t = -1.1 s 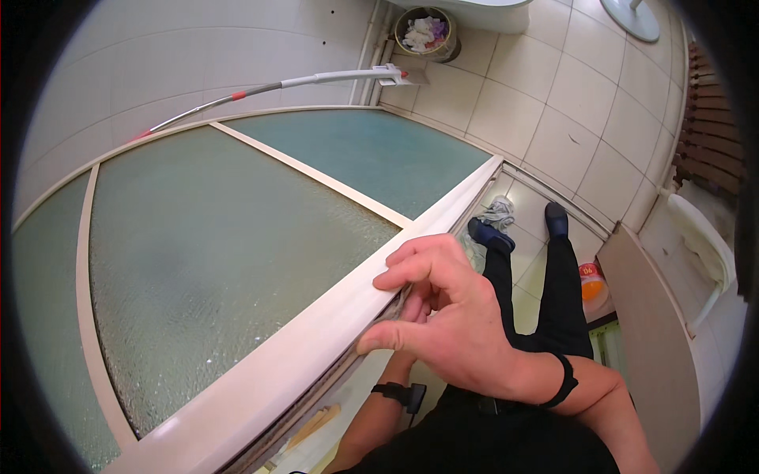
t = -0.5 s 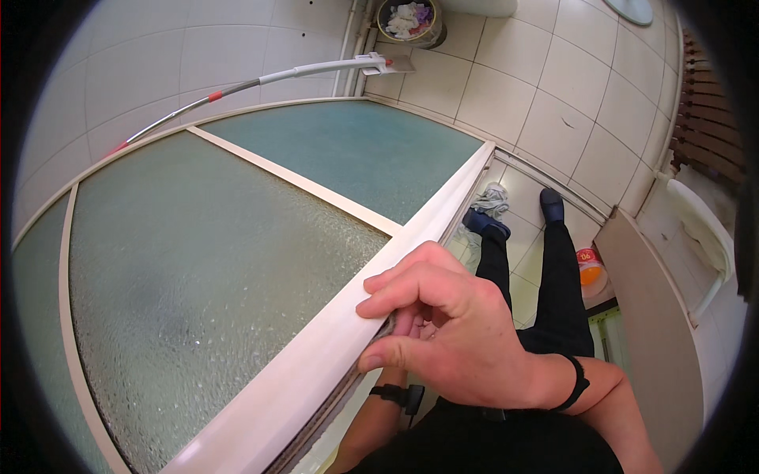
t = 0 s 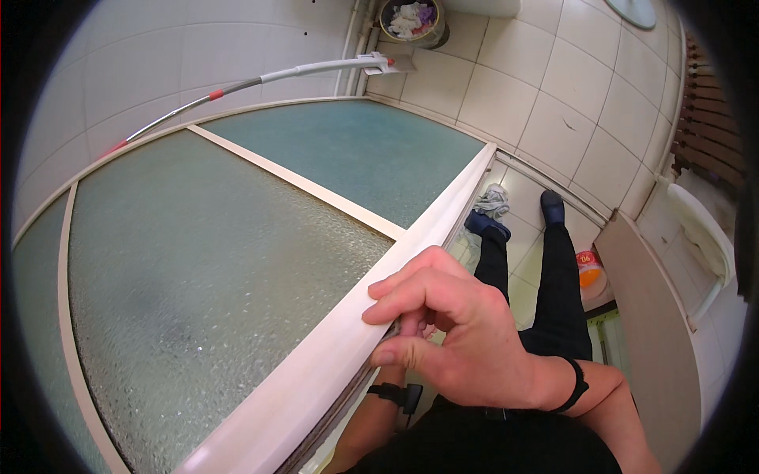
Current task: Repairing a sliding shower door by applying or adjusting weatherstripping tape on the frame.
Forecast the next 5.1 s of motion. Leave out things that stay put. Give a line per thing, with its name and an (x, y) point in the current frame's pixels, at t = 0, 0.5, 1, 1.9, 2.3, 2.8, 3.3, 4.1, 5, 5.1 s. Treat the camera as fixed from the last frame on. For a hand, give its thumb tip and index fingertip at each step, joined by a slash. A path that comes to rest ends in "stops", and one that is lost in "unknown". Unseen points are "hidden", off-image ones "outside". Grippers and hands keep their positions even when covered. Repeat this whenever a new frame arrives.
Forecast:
frosted glass sliding door: (231, 255) (231, 255) (231, 255) (231, 255) (231, 255) (231, 255) (83, 135) hidden hidden hidden
right hand: (376, 357)/(372, 320) (381, 349)/(379, 313) (419, 337)/(409, 293) (589, 205)/(579, 197) (536, 215)/(526, 195) (416, 264)/(400, 220) (419, 253)/(405, 216) (448, 274)/(434, 241) (510, 320)/(510, 295) (515, 325)/(515, 300)

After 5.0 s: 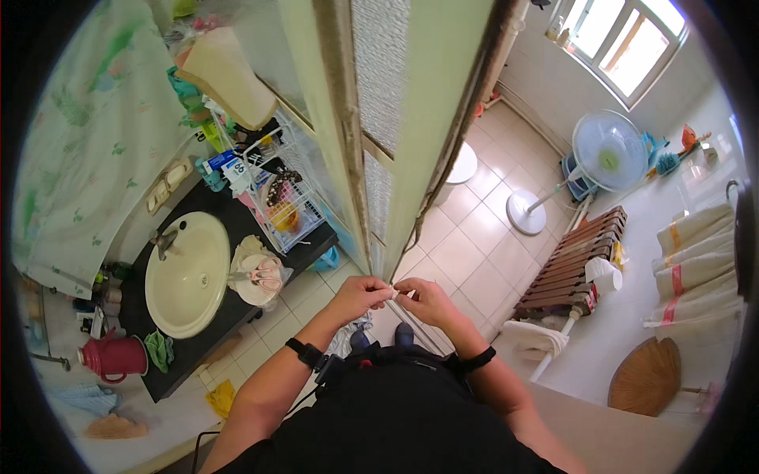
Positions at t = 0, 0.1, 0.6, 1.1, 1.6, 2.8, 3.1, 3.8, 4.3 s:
small white scrap of tape backing: (394, 293) (398, 291) (372, 295) hidden hidden hidden hidden hidden hidden
left hand: (388, 294)/(387, 297) (394, 290)/(394, 293) (365, 293)/(367, 290) (283, 311)/(280, 308) (292, 355)/(293, 360) (317, 311)/(309, 314) (324, 309)/(313, 309) (319, 320)/(308, 322) (323, 319)/(312, 321)
right hand: (399, 298)/(398, 290) (403, 297)/(403, 289) (410, 301)/(409, 293) (402, 308)/(401, 303) (372, 309)/(371, 306) (431, 268)/(429, 264) (508, 293)/(511, 270) (593, 391)/(648, 372) (428, 221)/(439, 196)

